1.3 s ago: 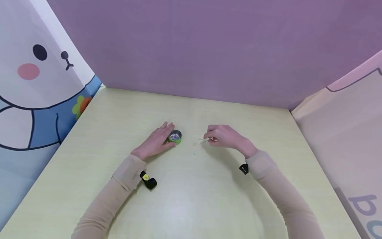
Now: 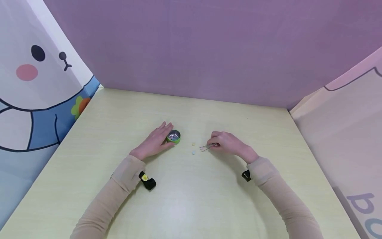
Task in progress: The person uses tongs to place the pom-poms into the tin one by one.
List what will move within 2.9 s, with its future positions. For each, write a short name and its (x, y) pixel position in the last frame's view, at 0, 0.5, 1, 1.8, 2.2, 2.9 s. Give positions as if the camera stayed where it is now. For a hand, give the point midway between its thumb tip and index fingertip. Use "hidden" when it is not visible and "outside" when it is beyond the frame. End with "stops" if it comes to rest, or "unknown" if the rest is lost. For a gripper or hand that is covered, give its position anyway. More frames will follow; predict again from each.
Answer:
small metal tongs: (207, 147) (207, 148) (207, 147) (206, 145) (201, 140) (187, 133)
pink pom-pom: (201, 149) (201, 149) (202, 149) (201, 147) (196, 142) (182, 135)
right hand: (208, 148) (208, 147) (208, 148) (209, 145) (205, 141) (190, 134)

